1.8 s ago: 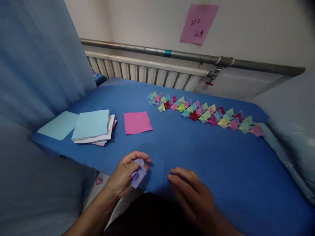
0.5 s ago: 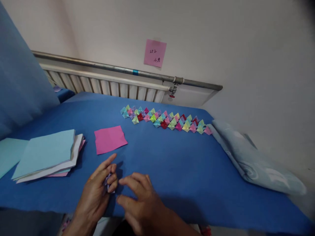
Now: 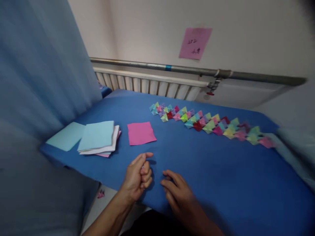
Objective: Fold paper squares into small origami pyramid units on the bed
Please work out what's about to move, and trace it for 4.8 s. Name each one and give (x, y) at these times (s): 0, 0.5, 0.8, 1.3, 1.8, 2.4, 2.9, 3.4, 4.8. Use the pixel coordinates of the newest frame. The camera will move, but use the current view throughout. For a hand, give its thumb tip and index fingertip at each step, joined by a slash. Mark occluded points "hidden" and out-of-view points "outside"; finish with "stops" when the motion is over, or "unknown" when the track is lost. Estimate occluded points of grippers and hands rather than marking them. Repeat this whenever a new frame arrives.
crumpled purple paper: (119, 186) (102, 203) (91, 215) stops
stack of colored paper squares: (99, 138) (99, 138) (99, 138) (102, 135) (98, 136) (96, 138) (102, 137) (107, 127) (107, 127)
creased light blue paper square: (97, 135) (97, 135) (97, 135) (96, 125) (83, 125) (65, 126) (87, 130) (63, 136) (83, 121)
lavender paper square: hidden hidden hidden hidden (82, 129) (71, 125) (87, 132) (110, 142) (160, 152)
left hand: (147, 151)/(152, 155) (100, 196)/(97, 180) (111, 145)/(105, 134) (96, 137)/(97, 140) (84, 139)/(80, 138) (64, 139)/(63, 140) (87, 146)/(80, 148) (54, 148)/(42, 150) (68, 121)/(67, 119)
right hand: (169, 186)/(158, 183) (165, 182)/(155, 182) (136, 158)/(128, 159) (122, 139)/(116, 138) (121, 138)/(117, 138) (121, 138)/(116, 138) (104, 141)/(105, 143) (126, 141)/(128, 144) (173, 137)/(172, 136)

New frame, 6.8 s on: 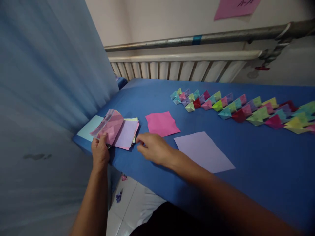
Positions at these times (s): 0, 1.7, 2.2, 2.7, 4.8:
stack of colored paper squares: (114, 130) (104, 130) (108, 130) (119, 128) hidden
lavender paper square: (127, 134) (139, 121) (161, 151) (161, 160) (161, 160)
left hand: (106, 132)/(106, 130) (93, 136)/(91, 136) (97, 136)/(96, 134) (104, 132)/(111, 131) unknown
right hand: (141, 145)/(136, 146) (149, 121)/(158, 125) (176, 138)/(181, 137) (125, 138)/(128, 132) (137, 136)/(143, 138)

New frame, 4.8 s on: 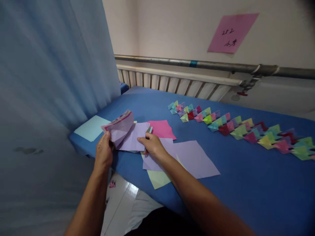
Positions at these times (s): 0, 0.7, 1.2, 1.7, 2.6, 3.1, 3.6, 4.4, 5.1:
stack of colored paper squares: hidden hidden (125, 130) (118, 130) (123, 131) (127, 132) (127, 133) (97, 119) (131, 135)
lavender paper square: (136, 137) (163, 131) (171, 138) (210, 136) (169, 164) stops
thin paper bunch with light blue top: hidden hidden hidden hidden hidden hidden (138, 136) (141, 126) (190, 127)
right hand: (137, 138)/(142, 141) (166, 136)/(168, 137) (179, 143)/(180, 146) (229, 144)/(228, 152) (156, 152)/(158, 156) (132, 128)/(134, 132) (137, 127)/(138, 132) (150, 130)/(149, 126) (196, 136)/(199, 133)

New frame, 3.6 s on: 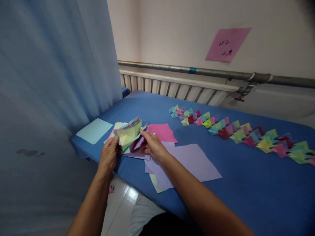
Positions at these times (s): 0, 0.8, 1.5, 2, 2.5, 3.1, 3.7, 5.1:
stack of colored paper squares: (129, 136) (101, 122) (133, 138) (132, 134) (128, 134) (126, 133) (126, 133) (128, 134)
creased light blue paper square: hidden hidden (136, 135) (135, 131) (129, 130) (127, 131) (127, 131) (123, 129)
thin paper bunch with light blue top: (140, 139) (143, 129) (191, 131) (193, 132) (194, 133) (194, 135) (213, 151) (195, 161)
left hand: (119, 136)/(121, 138) (88, 124)/(91, 128) (137, 155)/(140, 140) (134, 141)/(138, 134) (124, 138)/(130, 131) (145, 153)/(141, 148) (153, 156)/(149, 151) (128, 138)/(127, 136)
right hand: (140, 130)/(140, 135) (152, 133)/(151, 129) (197, 139)/(200, 137) (199, 140)/(203, 139) (199, 141)/(203, 139) (203, 145)/(205, 141) (222, 159)/(222, 154) (143, 139)/(144, 138)

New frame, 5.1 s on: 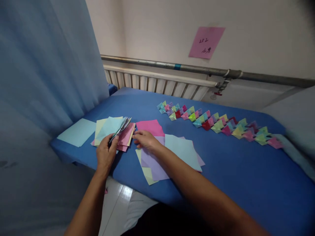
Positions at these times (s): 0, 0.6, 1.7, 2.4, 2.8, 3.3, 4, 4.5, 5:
stack of colored paper squares: (117, 132) (115, 131) (111, 131) stops
creased light blue paper square: (111, 127) (109, 126) (104, 127) (103, 127) (103, 127) (102, 127) (103, 127) (104, 125) (103, 123)
pale yellow paper square: (132, 134) (131, 133) (136, 130) (152, 138) stops
left hand: (117, 136)/(116, 134) (111, 135)/(113, 134) (103, 136)/(109, 135) (102, 135)/(108, 134) (101, 136)/(109, 135) (100, 136)/(107, 134) (100, 137)/(106, 135) (100, 136)/(105, 134) (95, 136)/(101, 138)
right hand: (133, 136)/(133, 135) (128, 137)/(130, 138) (142, 131)/(145, 136) (120, 135)/(116, 130) (119, 129)/(116, 126) (126, 127)/(125, 133) (118, 131)/(117, 134) (114, 129)/(117, 135) (121, 134)/(122, 137)

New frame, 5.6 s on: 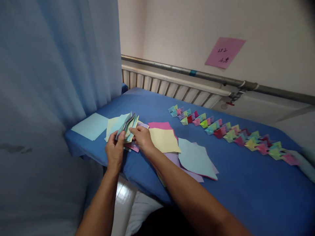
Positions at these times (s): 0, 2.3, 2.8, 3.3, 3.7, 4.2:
right hand: (130, 127)/(133, 133) (127, 126)/(128, 131) (127, 127)/(128, 132) (131, 132)/(134, 137) (132, 133)/(134, 137) (132, 129)/(134, 134)

